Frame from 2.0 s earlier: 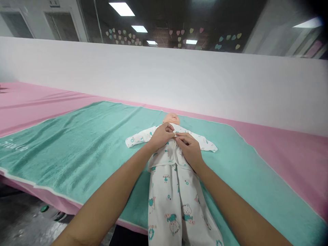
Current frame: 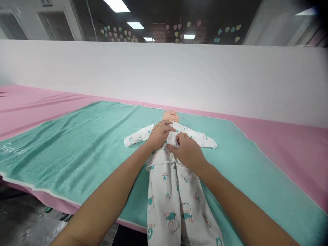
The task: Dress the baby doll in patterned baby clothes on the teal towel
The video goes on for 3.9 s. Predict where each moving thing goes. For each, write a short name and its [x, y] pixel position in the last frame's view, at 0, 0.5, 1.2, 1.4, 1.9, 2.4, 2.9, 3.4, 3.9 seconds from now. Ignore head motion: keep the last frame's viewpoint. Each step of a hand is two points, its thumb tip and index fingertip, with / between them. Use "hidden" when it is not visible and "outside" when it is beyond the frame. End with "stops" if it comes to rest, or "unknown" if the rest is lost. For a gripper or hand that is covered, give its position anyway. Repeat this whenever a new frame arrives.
white patterned baby shirt: [170, 141] [172, 143] [173, 147] stops
left hand: [167, 131]/[176, 132] [175, 136]/[175, 139] [173, 148]/[173, 146] [172, 146]/[173, 146] [175, 143]/[174, 144] [176, 144]/[173, 143] [175, 144]/[173, 144] [175, 143]/[173, 144] [169, 146]/[173, 142]
right hand: [170, 145]/[178, 145] [171, 147]/[177, 148] [179, 144]/[176, 149] [178, 143]/[176, 147] [179, 141]/[178, 147] [180, 140]/[178, 146] [175, 148]/[178, 146] stops

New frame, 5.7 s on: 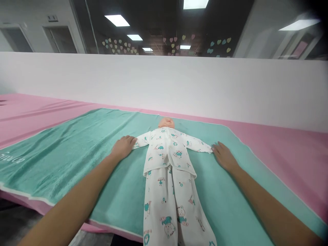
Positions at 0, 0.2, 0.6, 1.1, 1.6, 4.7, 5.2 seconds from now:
left hand: [136, 139]/[136, 140] [127, 138]/[124, 144] [124, 134]/[122, 133] [121, 144]/[123, 138] [171, 238]/[171, 200] unknown
right hand: [212, 148]/[211, 147] [211, 147]/[214, 153] [216, 141]/[217, 145] [215, 145]/[217, 143] [188, 234]/[187, 191] unknown

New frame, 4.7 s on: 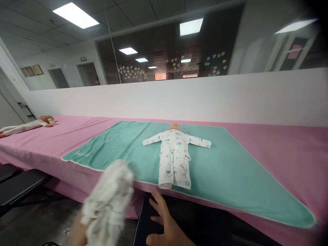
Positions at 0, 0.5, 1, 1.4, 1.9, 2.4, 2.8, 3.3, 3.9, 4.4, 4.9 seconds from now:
bundle of off-white baby clothes: hidden [243, 179] [243, 174] [242, 168] stops
right hand: outside/[155, 198] [245, 171]/[242, 157] [224, 152]/[230, 147] [173, 131]/[175, 133] [174, 130]/[175, 132] [179, 131]/[180, 132] [173, 137]/[177, 140] [177, 136]/[177, 139] [179, 136]/[180, 139] [174, 142]/[176, 144] [177, 144]/[178, 146]

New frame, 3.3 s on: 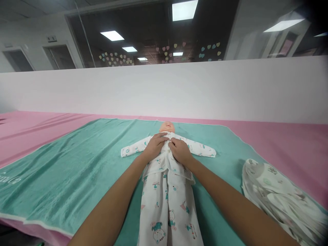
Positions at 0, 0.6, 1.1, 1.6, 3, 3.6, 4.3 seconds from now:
left hand: [164, 140]/[170, 140] [164, 142]/[171, 144] [166, 149]/[170, 151] [166, 149]/[167, 151] [166, 149]/[164, 153] [169, 147]/[166, 152] [167, 150]/[169, 151]
right hand: [172, 143]/[173, 148] [175, 143]/[177, 149] [167, 154]/[170, 157] [172, 159]/[174, 163] [162, 157]/[168, 158] [168, 155]/[169, 161] [171, 155]/[173, 160]

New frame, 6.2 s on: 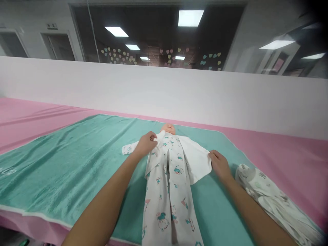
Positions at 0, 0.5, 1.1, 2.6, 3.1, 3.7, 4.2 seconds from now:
white patterned baby shirt: [182, 152] [178, 151] [153, 151] [151, 158] [188, 163] [189, 160] [188, 160]
baby doll with white cloth body: [169, 146] [169, 146] [166, 145] [168, 147] [169, 148] [167, 148] [158, 148]
left hand: [152, 143]/[154, 140] [147, 142]/[148, 137] [141, 142]/[144, 141] [143, 147]/[140, 144] [139, 147]/[141, 143] [187, 150]/[186, 139] [177, 148]/[178, 145]
right hand: [209, 155]/[209, 159] [179, 145]/[177, 141] [155, 144]/[153, 138] [147, 146]/[145, 142] [188, 147]/[186, 142] [206, 149]/[208, 150] [212, 147]/[212, 147]

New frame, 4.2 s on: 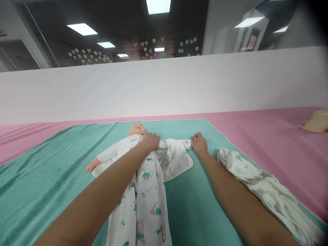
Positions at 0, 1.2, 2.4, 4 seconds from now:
white patterned baby pants: [141, 195] [136, 187] [139, 224] hidden
left hand: [155, 147]/[158, 143] [125, 150]/[126, 144] [113, 215]/[115, 195] unknown
right hand: [193, 138]/[193, 138] [155, 152]/[155, 140] [149, 196]/[152, 188] unknown

